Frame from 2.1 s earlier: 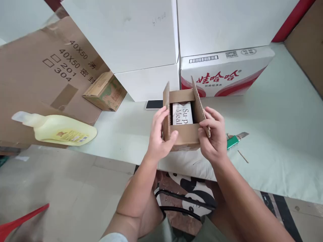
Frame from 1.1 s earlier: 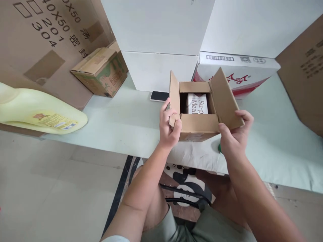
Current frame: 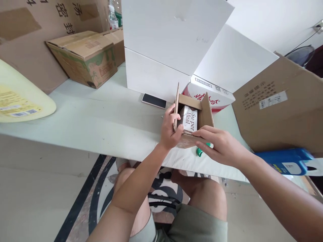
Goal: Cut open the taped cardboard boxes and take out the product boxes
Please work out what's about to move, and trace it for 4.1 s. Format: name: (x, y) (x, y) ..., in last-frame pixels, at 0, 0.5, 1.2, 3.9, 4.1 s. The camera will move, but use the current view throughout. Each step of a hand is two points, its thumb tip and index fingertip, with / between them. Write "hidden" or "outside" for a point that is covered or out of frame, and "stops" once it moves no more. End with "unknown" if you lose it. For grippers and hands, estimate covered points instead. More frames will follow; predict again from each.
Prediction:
small brown cardboard box: (193, 121) (195, 124) (196, 123) (202, 131) (202, 131)
white Super Meal product box: (190, 119) (190, 121) (192, 122) (239, 96) (243, 91)
left hand: (183, 125)/(181, 121) (184, 127)/(182, 123) (186, 126)/(181, 123) (275, 75)/(244, 82) (238, 82)/(224, 87)
right hand: (197, 140)/(193, 140) (191, 121)/(189, 117) (182, 112)/(191, 104) (250, 94)/(234, 103) (251, 104)/(235, 107)

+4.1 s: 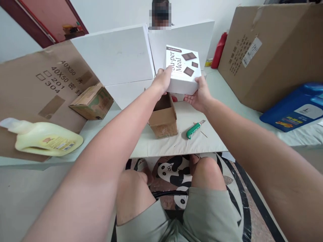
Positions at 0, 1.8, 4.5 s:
small brown cardboard box: (164, 116) (164, 116) (210, 63)
left hand: (172, 66)/(169, 74) (144, 121)/(149, 120) (175, 128)/(166, 133)
right hand: (194, 76)/(188, 84) (185, 115)/(186, 109) (211, 88)/(210, 90)

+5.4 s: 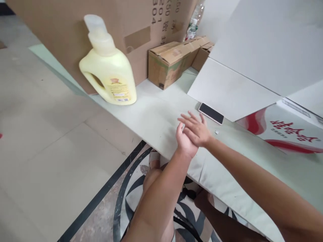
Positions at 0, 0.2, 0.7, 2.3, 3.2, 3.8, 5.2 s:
long cardboard box with green print: (168, 64) (168, 64) (162, 66) (166, 71) (259, 157) (248, 159) (287, 175)
green utility knife: (270, 190) (270, 190) (270, 190) (270, 190) (270, 190) (270, 190) outside
left hand: (183, 120)/(200, 115) (175, 118)/(181, 109) (162, 115)/(167, 112) (166, 114)/(170, 118) (235, 140)/(232, 129) (244, 143)/(237, 132) (254, 152)/(253, 140)
right hand: (182, 128)/(176, 122) (179, 101)/(181, 92) (162, 72)/(155, 52) (158, 78)/(168, 67) unknown

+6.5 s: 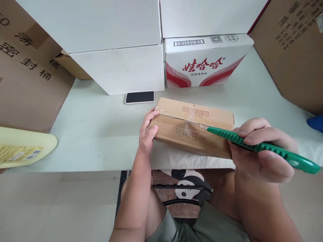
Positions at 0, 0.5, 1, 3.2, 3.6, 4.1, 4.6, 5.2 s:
long cardboard box with green print: (193, 128) (194, 128) (194, 128) (191, 130) (192, 131) (198, 140) (209, 150) (210, 148)
green utility knife: (262, 147) (259, 147) (256, 147) (236, 120) (231, 122) (262, 116) stops
left hand: (155, 127)/(158, 113) (155, 127)/(157, 113) (156, 127)/(158, 113) (139, 134)/(145, 132) (136, 131)/(143, 137) (155, 152)/(137, 164) (144, 163)/(140, 166) (159, 149)/(171, 145)

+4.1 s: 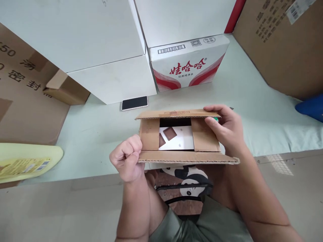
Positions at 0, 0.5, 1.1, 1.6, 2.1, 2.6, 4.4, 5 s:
long cardboard box with green print: (181, 136) (186, 144) (189, 142) (190, 141) (189, 143) (187, 140) (206, 131) (211, 136)
white Super Meal product box: (177, 138) (177, 138) (177, 138) (177, 138) (177, 138) (177, 138) (177, 138) (192, 156)
left hand: (139, 150)/(127, 162) (129, 159)/(129, 164) (146, 148)/(160, 144) (156, 154)/(171, 146) (152, 158)/(169, 150) (164, 143)/(167, 139) (151, 153)/(156, 143) (150, 162)/(155, 153)
right hand: (204, 116)/(205, 111) (241, 108)/(243, 113) (234, 171)/(203, 153) (243, 155)/(201, 144) (280, 153)/(208, 147) (204, 144)/(197, 142) unknown

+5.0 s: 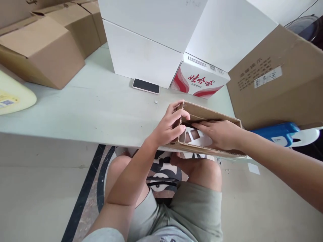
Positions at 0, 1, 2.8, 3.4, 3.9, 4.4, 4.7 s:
long cardboard box with green print: (207, 131) (197, 127) (191, 128) (191, 128) (186, 125) (184, 128) (187, 130)
white Super Meal product box: (199, 138) (277, 135) (232, 68) (223, 79) (237, 94) (249, 107) (249, 81)
left hand: (182, 128)/(187, 123) (181, 115)/(181, 102) (211, 46)/(198, 66) (200, 66)/(189, 77) (213, 110)/(199, 109) (203, 111)/(196, 108) (202, 110)/(197, 107)
right hand: (204, 145)/(191, 125) (277, 148)/(292, 107) (236, 67)/(223, 78) (223, 77)/(216, 85) unknown

